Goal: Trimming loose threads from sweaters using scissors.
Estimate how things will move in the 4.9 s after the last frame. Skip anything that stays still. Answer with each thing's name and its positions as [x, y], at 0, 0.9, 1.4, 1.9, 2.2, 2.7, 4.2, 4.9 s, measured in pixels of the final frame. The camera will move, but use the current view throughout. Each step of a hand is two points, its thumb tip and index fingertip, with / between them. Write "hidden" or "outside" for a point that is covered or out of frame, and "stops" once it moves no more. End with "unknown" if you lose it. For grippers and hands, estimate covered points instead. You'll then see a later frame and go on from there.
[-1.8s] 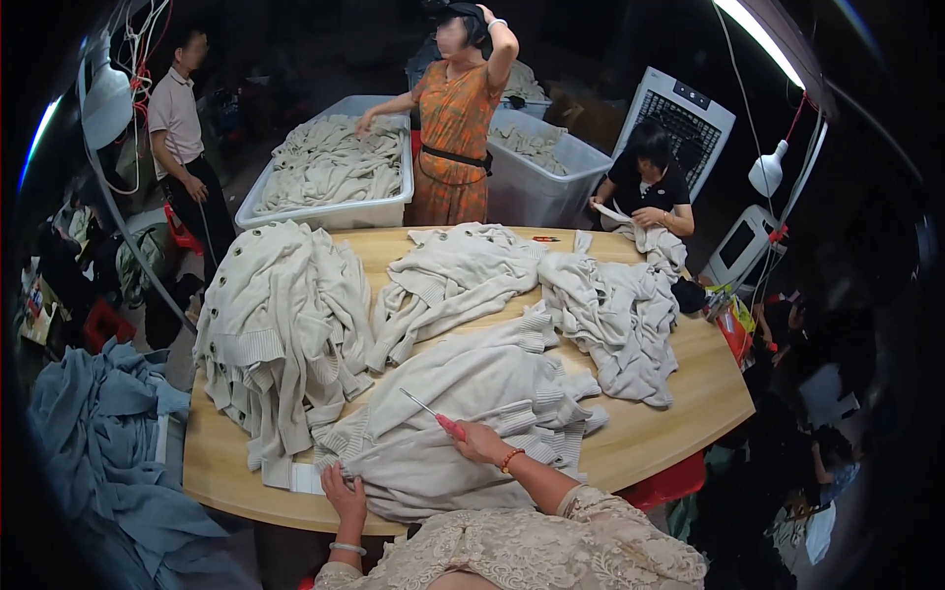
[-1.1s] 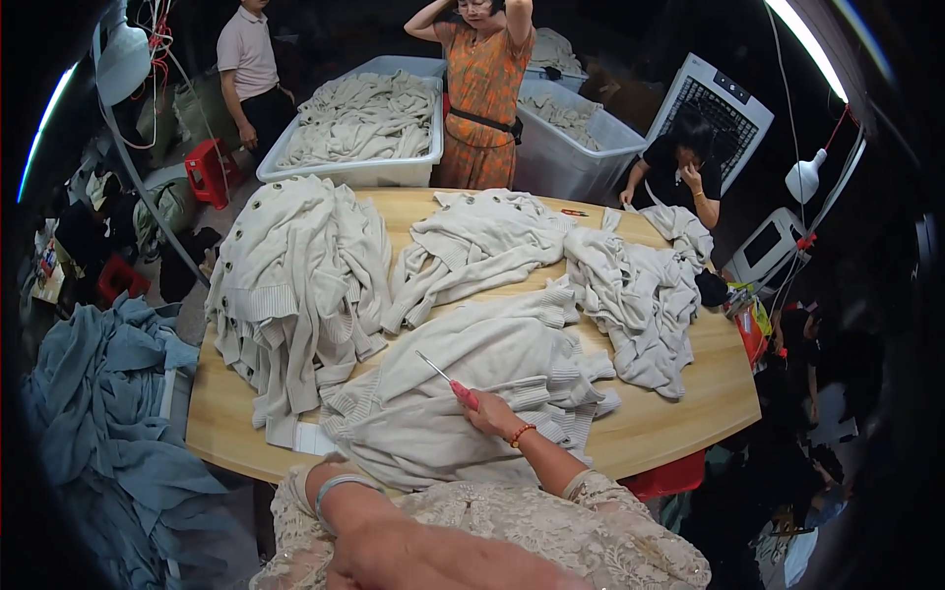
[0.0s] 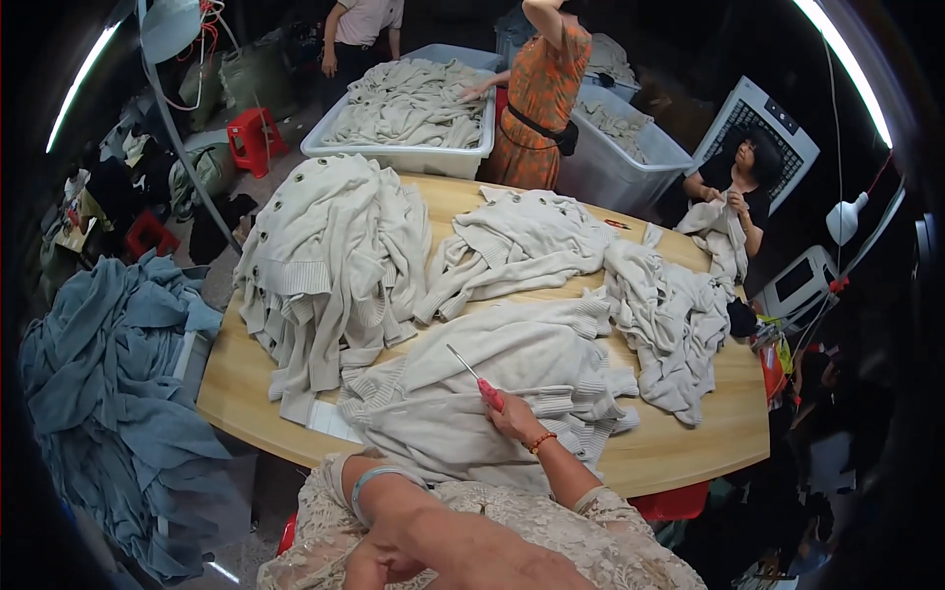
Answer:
red-handled scissors: [483, 385] [494, 384] [490, 386] [487, 386] [483, 386] [483, 388] [493, 387] [504, 380]
left hand: outside outside outside outside outside outside outside [537, 556]/outside

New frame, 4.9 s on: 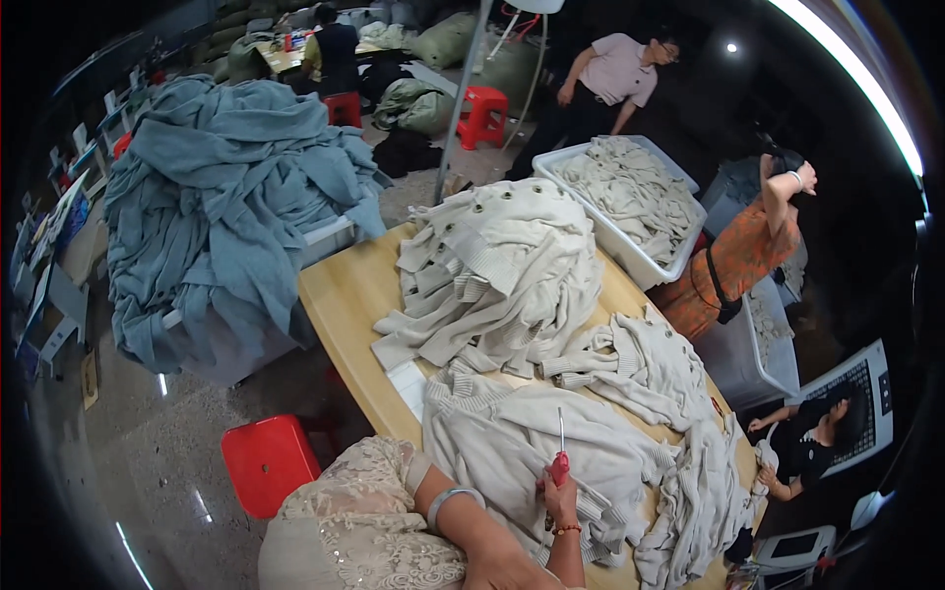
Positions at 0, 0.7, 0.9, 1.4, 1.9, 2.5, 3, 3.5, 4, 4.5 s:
red-handled scissors: [561, 459] [557, 459] [557, 458] [565, 461] [566, 460] [556, 458] [548, 457] [545, 454] [556, 461] [511, 497]
left hand: outside outside outside outside outside outside outside outside [513, 553]/[523, 543] [470, 462]/[486, 433]
right hand: [546, 472]/[545, 469] [543, 474]/[543, 470] [542, 473]/[543, 470] [549, 473]/[548, 471] [549, 474]/[547, 471] [544, 473]/[543, 469] [536, 472]/[537, 473] [534, 472]/[536, 472] [543, 477]/[541, 471] [507, 512]/[520, 513]

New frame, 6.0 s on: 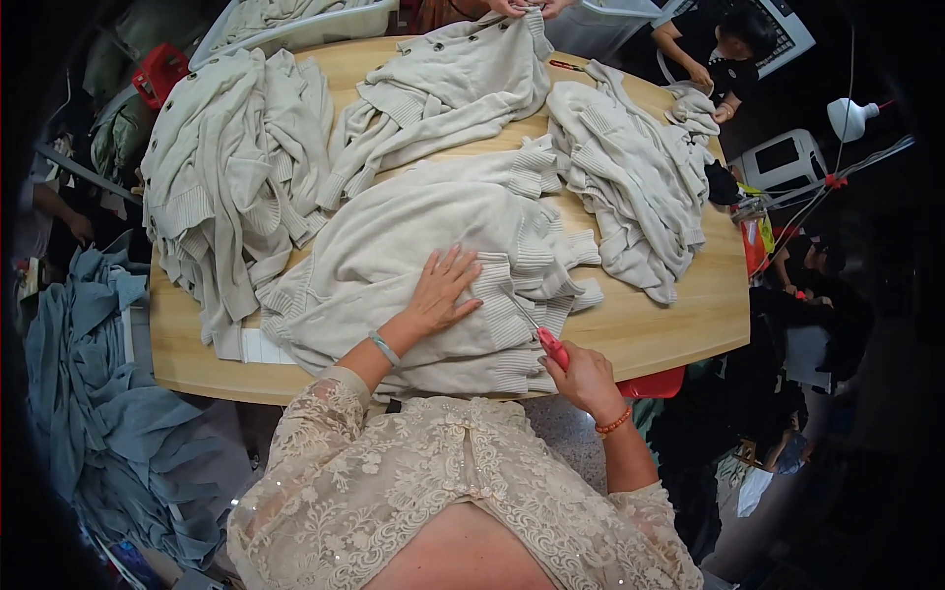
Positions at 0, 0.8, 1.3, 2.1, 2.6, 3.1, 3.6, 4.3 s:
red-handled scissors: [543, 336] [552, 189] [543, 165] [595, 227] [592, 197] [472, 142] [528, 142] [579, 325]
cream buttoned cardigan: [436, 236] [430, 238] [436, 248] [462, 253] [472, 243] [427, 288] [437, 256] [450, 269]
left hand: [477, 303]/[479, 268] [346, 222]/[325, 203] [332, 232]/[330, 219] [377, 206]/[367, 208] [429, 228]/[441, 191] [448, 386]/[462, 366] [337, 300]/[341, 283] [365, 347]/[364, 326]
right hand: [541, 362]/[556, 358] [548, 211]/[556, 227] [540, 197]/[547, 200] [593, 262]/[594, 265] [591, 225]/[593, 226] [466, 182]/[485, 171] [531, 173]/[535, 176] [584, 351]/[597, 341]

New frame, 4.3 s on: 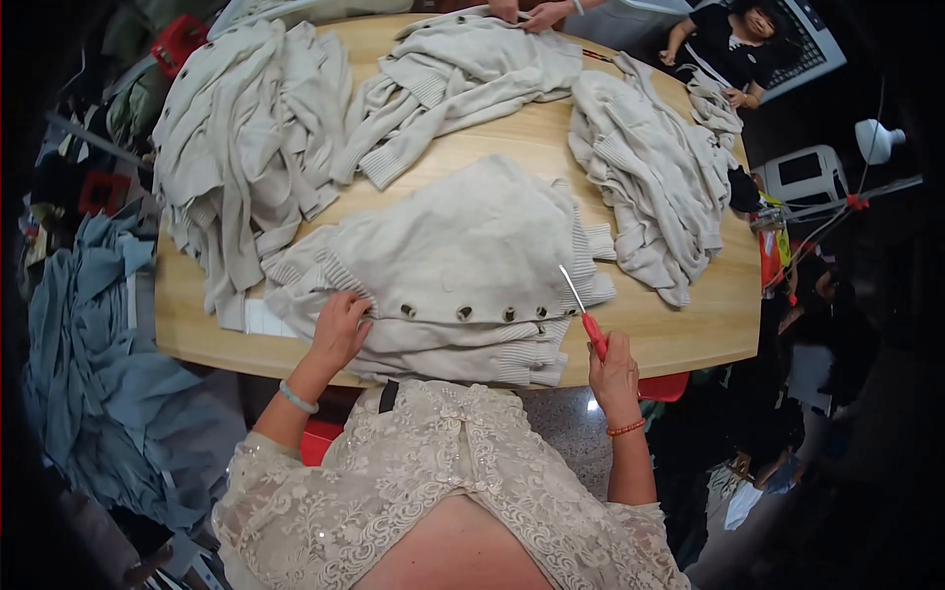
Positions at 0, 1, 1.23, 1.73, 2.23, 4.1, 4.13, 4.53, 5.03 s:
red-handled scissors: [588, 320] [502, 357] [493, 343] [533, 351] [585, 339] [537, 279] [527, 277] [454, 266] [448, 274]
cream buttoned cardigan: [461, 251] [461, 265] [460, 248] [463, 261] [474, 245] [445, 231] stops
left hand: [367, 325]/[367, 304] [426, 321]/[424, 310] [412, 315]/[408, 307] [451, 318]/[448, 307] [509, 303]/[509, 300] [480, 363]/[471, 352] [460, 374]/[450, 366] [437, 456]/[431, 462] [443, 480]/[435, 482]
right hand: [590, 348]/[604, 338] [511, 378]/[518, 357] [510, 365]/[511, 348] [550, 370]/[552, 354] [591, 362]/[592, 350] [554, 299]/[540, 283] [545, 296]/[529, 280] [476, 281]/[456, 271] [466, 284]/[447, 271]

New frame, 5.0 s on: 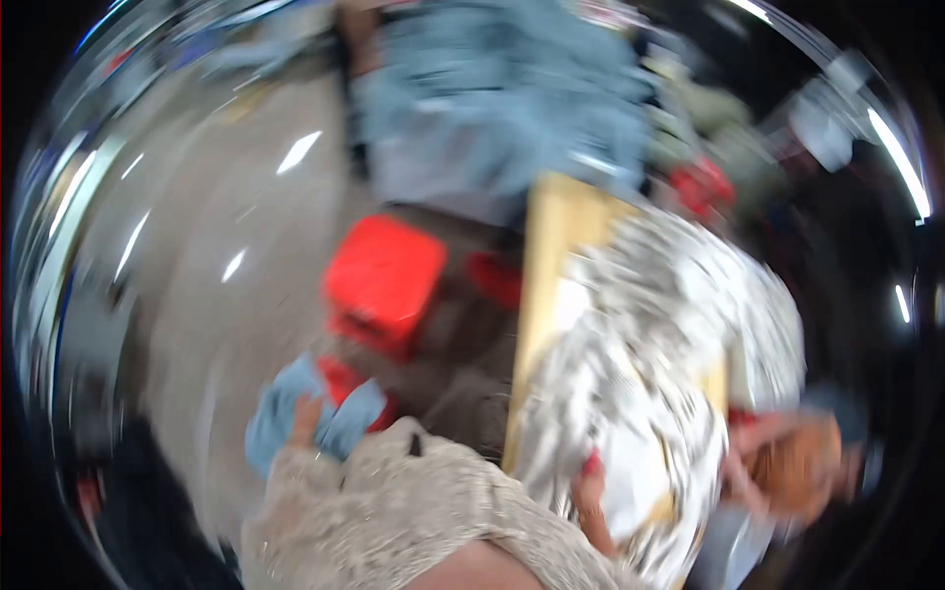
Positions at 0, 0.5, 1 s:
red-handled scissors: [594, 462] [578, 445] [588, 465]
left hand: [332, 402]/[329, 393] [382, 367]/[382, 365] [436, 380]/[434, 376]
right hand: [586, 475]/[594, 461] [569, 467]/[578, 459] [571, 476]/[573, 472]

